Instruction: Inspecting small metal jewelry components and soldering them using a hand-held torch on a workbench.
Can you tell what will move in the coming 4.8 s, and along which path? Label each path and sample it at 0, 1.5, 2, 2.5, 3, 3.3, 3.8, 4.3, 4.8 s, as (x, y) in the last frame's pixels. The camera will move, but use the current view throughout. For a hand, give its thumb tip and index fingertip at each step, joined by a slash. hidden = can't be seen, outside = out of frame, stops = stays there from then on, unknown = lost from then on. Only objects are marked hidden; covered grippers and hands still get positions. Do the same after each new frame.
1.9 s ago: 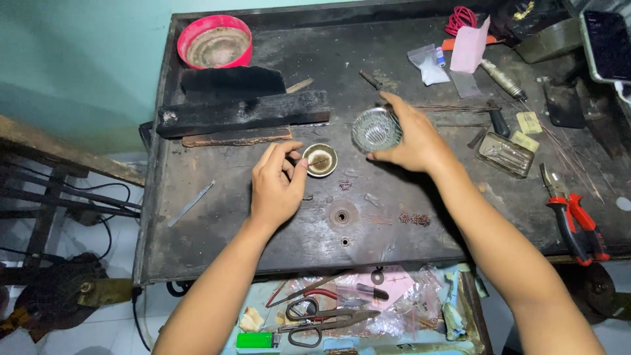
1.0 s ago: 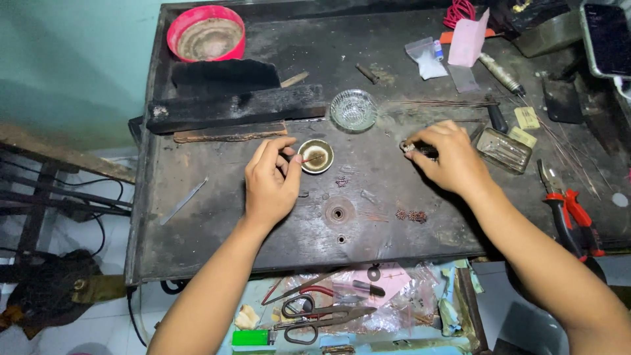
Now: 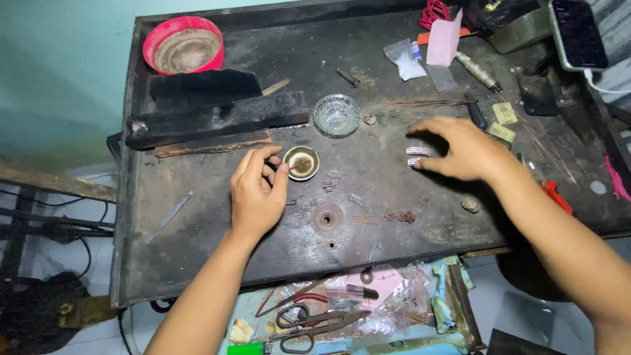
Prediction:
curved jewelled band piece: (419, 151) (419, 151) (366, 95) stops
cluster of small copper jewelry parts: (398, 215) (398, 215) (398, 215) (398, 215) (398, 215) (398, 215) (377, 200) (335, 174) (338, 173)
right hand: (419, 165)/(414, 131) (387, 99)/(383, 89) (379, 102)/(370, 94) (335, 198)/(323, 174) (333, 195)/(323, 159) (399, 225)/(392, 200) (377, 204)/(374, 195) (344, 179)/(339, 168) (364, 218)/(357, 201)

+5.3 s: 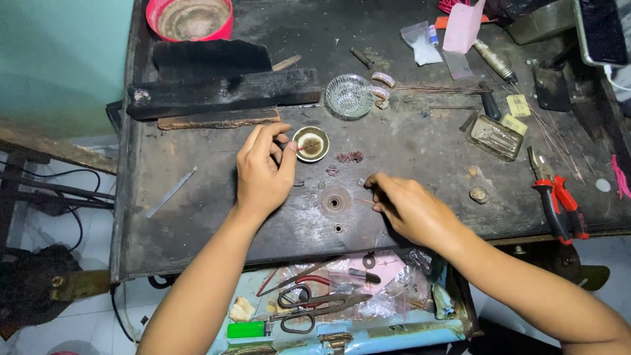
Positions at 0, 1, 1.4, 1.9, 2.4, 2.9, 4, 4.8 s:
bunch of short copper wires: (367, 202) (370, 177) (372, 166) (368, 128) (377, 143) (371, 143) (355, 144) (355, 144)
right hand: (377, 207)/(373, 191) (382, 213)/(380, 207) (386, 173)/(386, 156) (379, 142)/(378, 119) (389, 156)/(389, 138) (387, 162)/(385, 142) (375, 152)/(374, 133) (367, 138)/(362, 122)

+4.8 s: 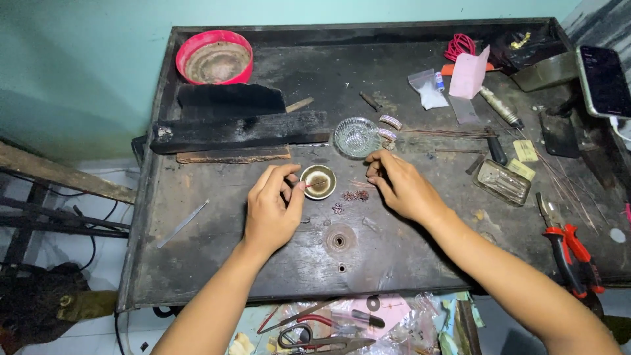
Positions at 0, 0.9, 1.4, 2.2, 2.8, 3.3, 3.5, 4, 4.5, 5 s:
small olive green block: hidden hidden hidden (379, 316) (453, 269) (493, 202) (511, 206) (484, 205) (497, 197) (506, 210)
right hand: (374, 180)/(368, 164) (390, 230)/(389, 212) (405, 337)/(403, 324) (393, 328)/(398, 331) (453, 289)/(472, 281) (485, 210)/(502, 199) (500, 213)/(532, 186) (474, 212)/(489, 196) (488, 204)/(505, 189) (495, 215)/(512, 200)

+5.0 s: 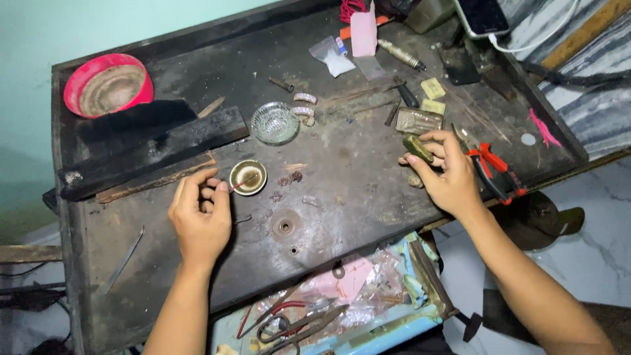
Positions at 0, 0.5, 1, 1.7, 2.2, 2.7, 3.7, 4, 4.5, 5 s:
small olive green block: (417, 149) (410, 164) (417, 191) (390, 213) (351, 141) (329, 140) (304, 200) (284, 228) (363, 163) (319, 198)
right hand: (409, 156)/(419, 138) (406, 172)/(411, 154) (414, 199)/(421, 179) (395, 223)/(394, 222) (360, 154)/(355, 154) (341, 145)/(333, 144) (317, 207)/(312, 210) (305, 236)/(294, 237) (375, 174)/(369, 175) (330, 207)/(324, 208)

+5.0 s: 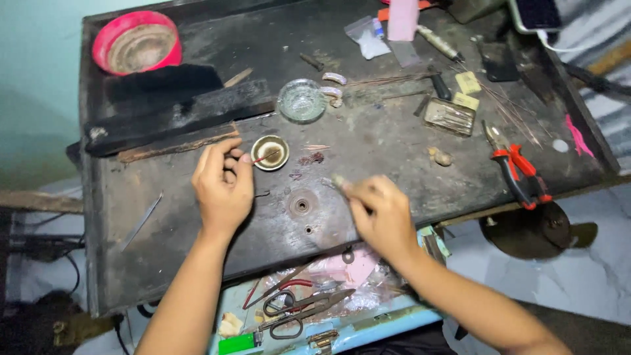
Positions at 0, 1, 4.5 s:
small olive green block: (341, 183) (337, 272) hidden
left hand: (242, 157)/(243, 143) (247, 158)/(246, 146) (581, 333)/(551, 329)
right hand: (351, 194)/(344, 194) (364, 254)/(356, 243) (474, 332)/(472, 330)

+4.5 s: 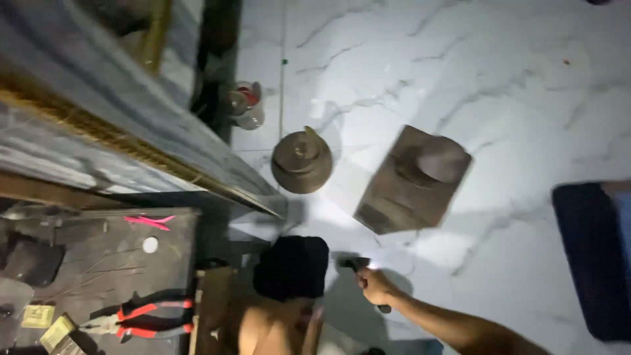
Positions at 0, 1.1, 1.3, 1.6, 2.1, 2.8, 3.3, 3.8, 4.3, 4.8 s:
black-handled hammer: (363, 274) (424, 176) (429, 184) (428, 173) (435, 169) (428, 179) (437, 167) (428, 178) (324, 226) (313, 276)
left hand: (333, 302)/(332, 311) (421, 224)/(405, 194) (425, 227)/(402, 209) (425, 221)/(399, 216) (426, 221)/(399, 214) (418, 221)/(397, 223) (422, 219)/(398, 214) (416, 221)/(391, 213) (353, 246)/(346, 251) (324, 282)/(320, 279)
right hand: (366, 283)/(364, 284) (490, 159)/(483, 144) (517, 152)/(493, 133) (527, 155)/(483, 132) (526, 157)/(484, 134) (518, 160)/(481, 137) (515, 156)/(481, 135) (512, 156)/(481, 136) (450, 179)/(455, 180) (344, 283)/(346, 288)

